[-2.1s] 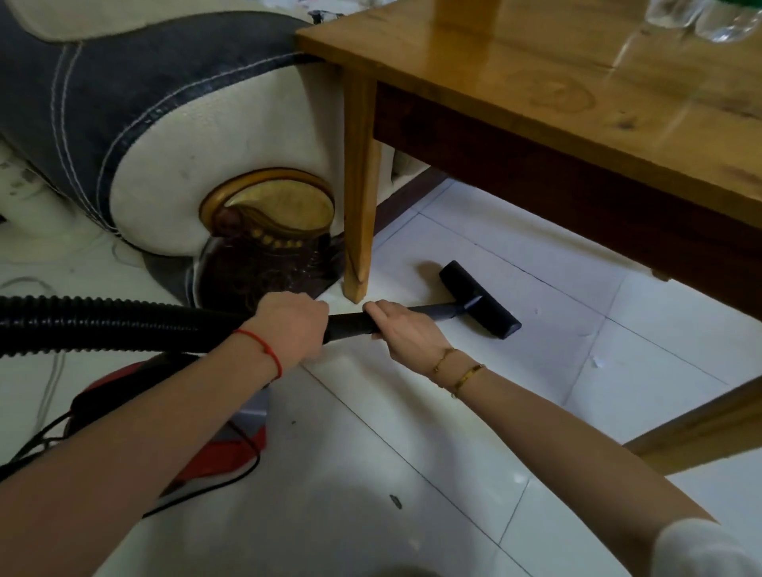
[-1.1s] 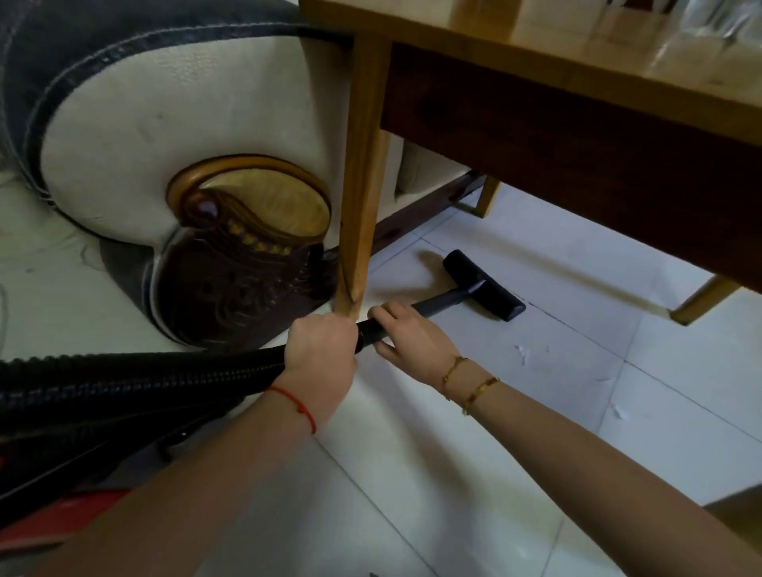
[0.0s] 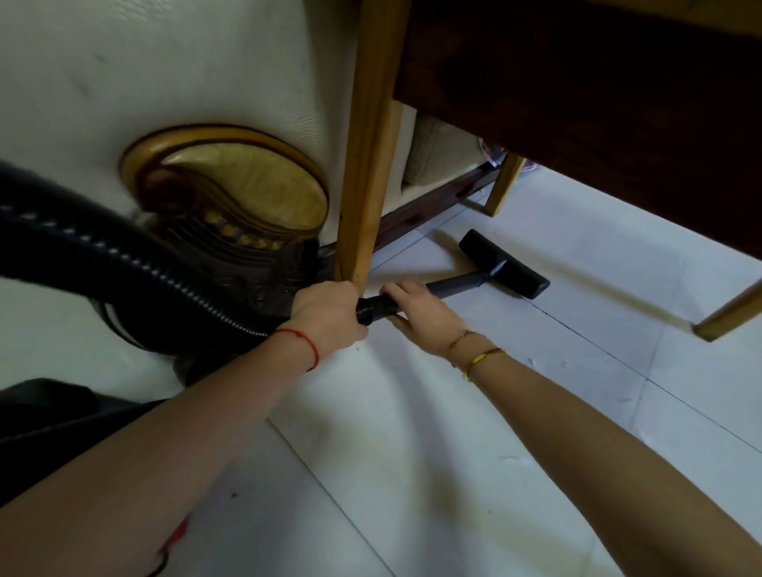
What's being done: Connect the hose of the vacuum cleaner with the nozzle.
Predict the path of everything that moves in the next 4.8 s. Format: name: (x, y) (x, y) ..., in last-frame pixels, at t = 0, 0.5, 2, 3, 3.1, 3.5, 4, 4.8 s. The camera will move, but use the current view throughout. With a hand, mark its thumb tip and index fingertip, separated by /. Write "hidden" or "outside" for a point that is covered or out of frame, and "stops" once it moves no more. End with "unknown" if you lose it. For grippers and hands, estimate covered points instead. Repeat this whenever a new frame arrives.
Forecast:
black vacuum wand with floor nozzle and hose: (449, 287) (373, 319) (482, 281) (611, 357) (624, 358) (606, 350) (480, 328) (461, 303)
left hand: (365, 319)/(349, 311) (255, 361)/(233, 347) (396, 306)/(380, 297) (504, 358)/(491, 341) (519, 358)/(505, 342) (504, 351)/(489, 336) (373, 345)/(351, 328) (344, 328)/(341, 298)
right hand: (388, 313)/(383, 297) (289, 348)/(290, 326) (424, 302)/(419, 285) (530, 365)/(530, 342) (543, 363)/(542, 341) (529, 353)/(526, 335) (410, 336)/(396, 312) (391, 332)/(395, 297)

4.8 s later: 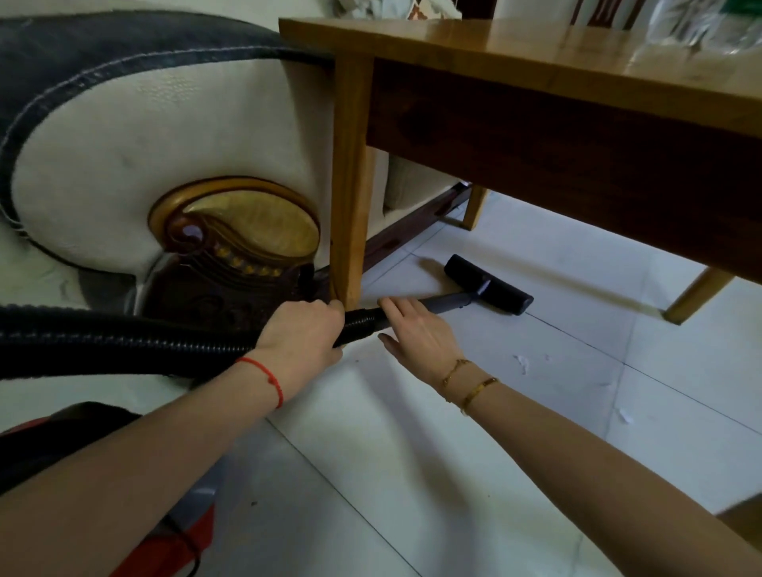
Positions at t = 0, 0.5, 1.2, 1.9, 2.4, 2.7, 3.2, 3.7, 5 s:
black vacuum wand with floor nozzle and hose: (438, 305) (503, 287) (524, 299) (416, 320) (376, 321) (397, 292) (430, 254) (436, 261) (388, 353)
left hand: (340, 334)/(335, 309) (429, 312)/(424, 294) (443, 315)/(436, 296) (311, 336)/(299, 314) (260, 343)/(245, 321) (306, 325)/(294, 307) (360, 283)/(350, 267) (361, 292)/(350, 275) (237, 368)/(226, 340)
right hand: (382, 337)/(382, 306) (455, 314)/(457, 286) (475, 320)/(475, 293) (364, 335)/(358, 310) (315, 339)/(311, 311) (352, 316)/(341, 292) (387, 279)/(383, 260) (387, 288)/(386, 274) (293, 360)/(300, 331)

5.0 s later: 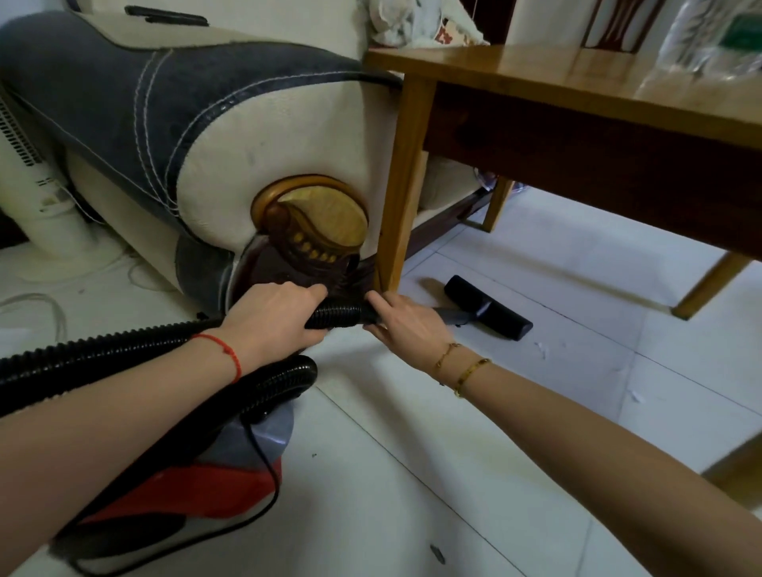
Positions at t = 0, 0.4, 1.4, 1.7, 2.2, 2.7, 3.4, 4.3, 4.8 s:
black vacuum wand with floor nozzle and hose: (445, 316) (536, 312) (621, 330) (562, 320) (522, 310) (568, 296) (539, 286) (440, 285) (452, 290)
left hand: (331, 322)/(321, 300) (433, 313)/(429, 296) (513, 321)/(507, 306) (460, 318)/(454, 303) (425, 322)/(418, 304) (490, 310)/(482, 296) (468, 301)/(459, 288) (362, 298)/(349, 284) (368, 310)/(358, 294)
right hand: (364, 323)/(368, 301) (462, 317)/(464, 299) (547, 331)/(547, 317) (495, 322)/(493, 309) (456, 326)/(455, 311) (521, 316)/(518, 286) (500, 317)/(495, 277) (380, 302)/(377, 278) (385, 313)/(389, 301)

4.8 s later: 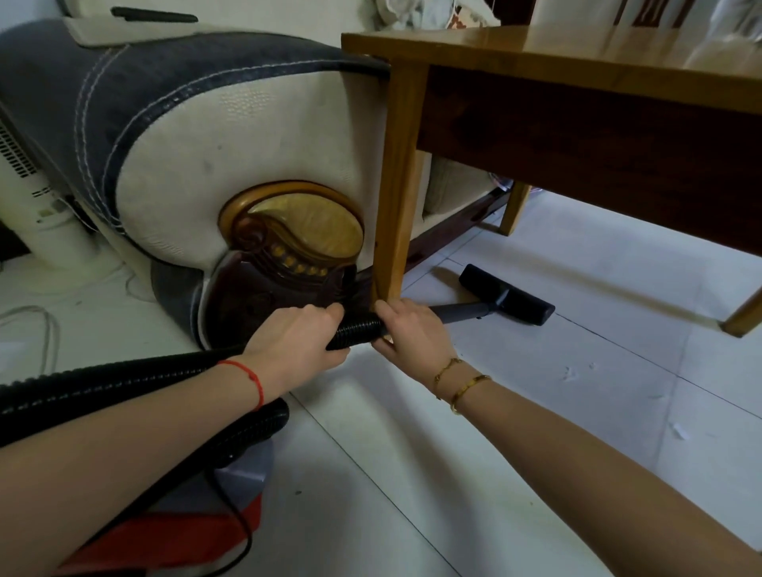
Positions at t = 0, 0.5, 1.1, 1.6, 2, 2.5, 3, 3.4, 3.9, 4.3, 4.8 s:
black vacuum wand with floor nozzle and hose: (451, 313) (513, 298) (514, 298) (450, 318) (424, 333) (441, 305) (469, 278) (466, 281) (456, 308) (491, 328) (590, 348)
left hand: (350, 338)/(339, 318) (431, 321)/(421, 304) (433, 320)/(424, 302) (346, 346)/(337, 324) (307, 358)/(290, 334) (354, 341)/(344, 318) (399, 312)/(388, 296) (395, 317)/(383, 300) (354, 336)/(348, 315) (373, 342)/(368, 319) (477, 349)/(473, 329)
right hand: (374, 337)/(380, 323) (450, 318)/(453, 300) (457, 315)/(454, 298) (377, 335)/(372, 310) (338, 352)/(336, 320) (382, 335)/(377, 310) (420, 304)/(416, 290) (415, 307)/(414, 293) (387, 335)/(387, 315) (412, 349)/(414, 329) (513, 362)/(516, 347)

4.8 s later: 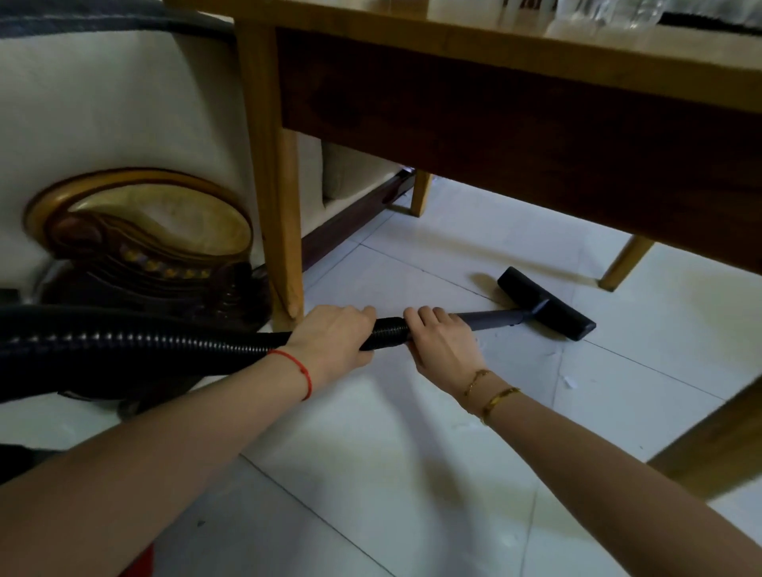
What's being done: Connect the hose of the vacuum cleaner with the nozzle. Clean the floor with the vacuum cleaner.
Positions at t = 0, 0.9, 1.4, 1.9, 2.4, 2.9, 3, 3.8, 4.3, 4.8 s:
black vacuum wand with floor nozzle and hose: (480, 320) (430, 295) (342, 289) (308, 302) (264, 289) outside outside outside (6, 119) hidden
left hand: (373, 337)/(368, 317) (340, 329)/(334, 309) (252, 341)/(243, 318) (204, 361)/(193, 338) (88, 388)/(75, 345) unknown
right hand: (415, 343)/(417, 328) (373, 325)/(374, 309) (300, 329)/(286, 310) (253, 349)/(245, 323) (170, 407)/(171, 351) unknown

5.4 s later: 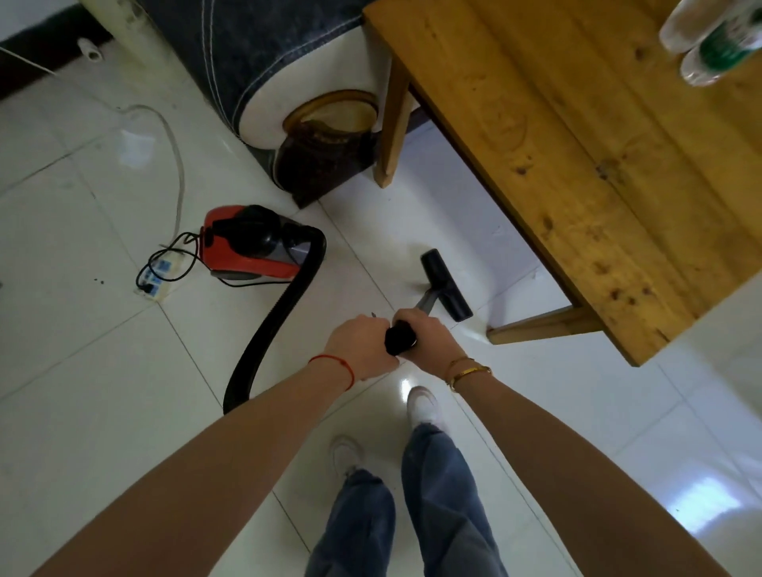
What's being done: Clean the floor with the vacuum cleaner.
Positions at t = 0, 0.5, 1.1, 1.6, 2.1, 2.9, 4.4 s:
black vacuum wand with floor nozzle and hose: (424, 306) (484, 265) (436, 343) (480, 451) (588, 505) (749, 470) (732, 516)
red and black vacuum cleaner canister: (251, 242) (251, 242) (251, 242) (309, 345) (388, 392) (566, 404) (579, 468)
left hand: (387, 353)/(384, 347) (451, 314)/(452, 307) (399, 400)/(394, 396) (449, 525)/(444, 513) outside/(563, 567) (724, 521)/(712, 511) outside
right hand: (394, 348)/(397, 335) (455, 312)/(457, 298) (396, 387)/(403, 378) (440, 492)/(443, 479) (544, 543)/(547, 526) (691, 496)/(700, 486) (696, 539)/(685, 522)

